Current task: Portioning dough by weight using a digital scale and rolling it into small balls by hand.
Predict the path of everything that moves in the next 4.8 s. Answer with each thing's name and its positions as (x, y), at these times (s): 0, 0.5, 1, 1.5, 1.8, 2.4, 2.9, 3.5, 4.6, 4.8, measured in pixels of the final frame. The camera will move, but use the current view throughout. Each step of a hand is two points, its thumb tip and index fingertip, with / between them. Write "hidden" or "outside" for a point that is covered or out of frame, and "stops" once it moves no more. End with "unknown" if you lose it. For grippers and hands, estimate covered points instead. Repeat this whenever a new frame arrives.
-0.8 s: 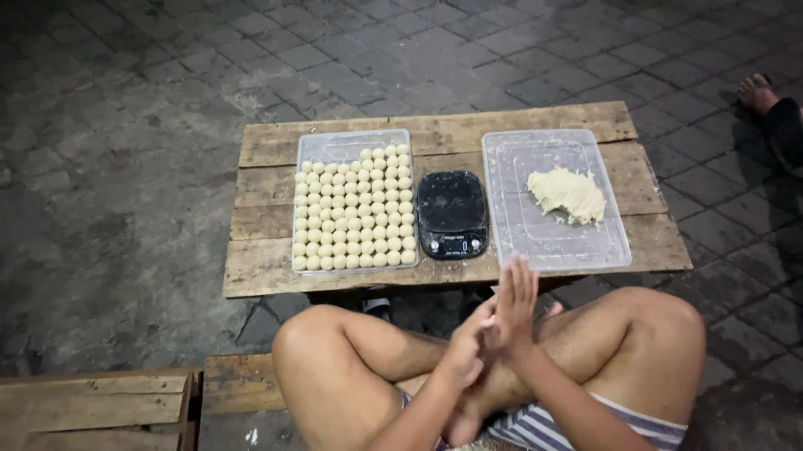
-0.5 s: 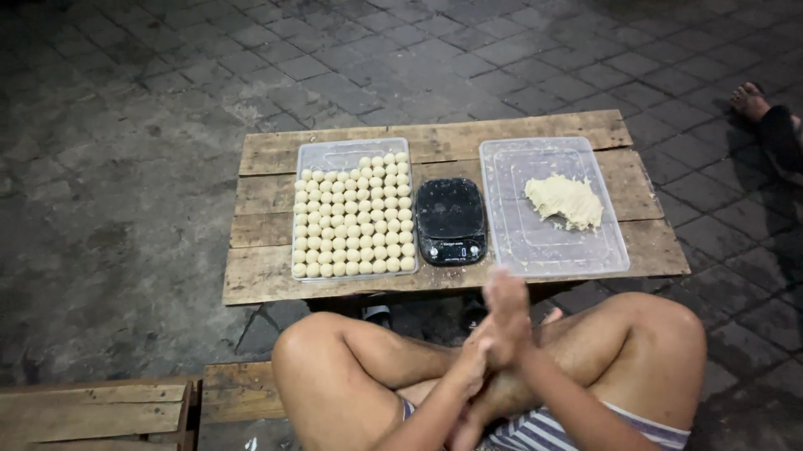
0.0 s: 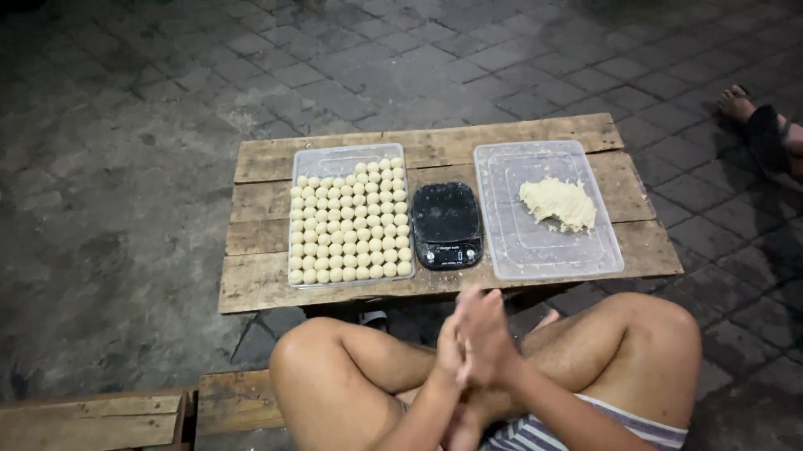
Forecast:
small dough ball: hidden (471, 327) hidden hidden hidden (452, 326) (348, 192) hidden (347, 175) (347, 175)
left hand: (471, 345)/(471, 304) (453, 306)/(469, 304) (449, 304)/(470, 296) (444, 298)/(467, 290) (447, 299)/(468, 291) (441, 310)/(450, 313) (328, 177)/(354, 184) (357, 142)/(360, 151) (541, 279)/(526, 273) (541, 277)/(524, 273)
right hand: (469, 341)/(470, 300) (455, 328)/(455, 309) (451, 352)/(450, 317) (451, 380)/(453, 322) (452, 375)/(455, 320) (469, 337)/(470, 335) (467, 319)/(464, 318) (463, 303)/(462, 300) (568, 228)/(575, 228) (571, 233)/(572, 236)

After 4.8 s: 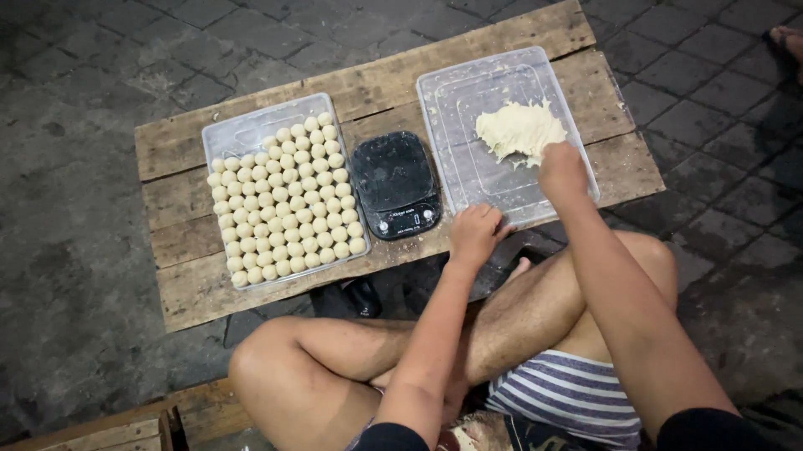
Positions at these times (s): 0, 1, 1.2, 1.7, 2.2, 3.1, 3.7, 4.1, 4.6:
right hand: (547, 160)/(549, 162) (406, 180)/(401, 176) (399, 179)/(397, 175) (480, 150)/(486, 132) (530, 148)/(530, 148) (400, 184)/(402, 178) (491, 158)/(499, 136) (509, 165)/(518, 154) (477, 184)/(479, 187)

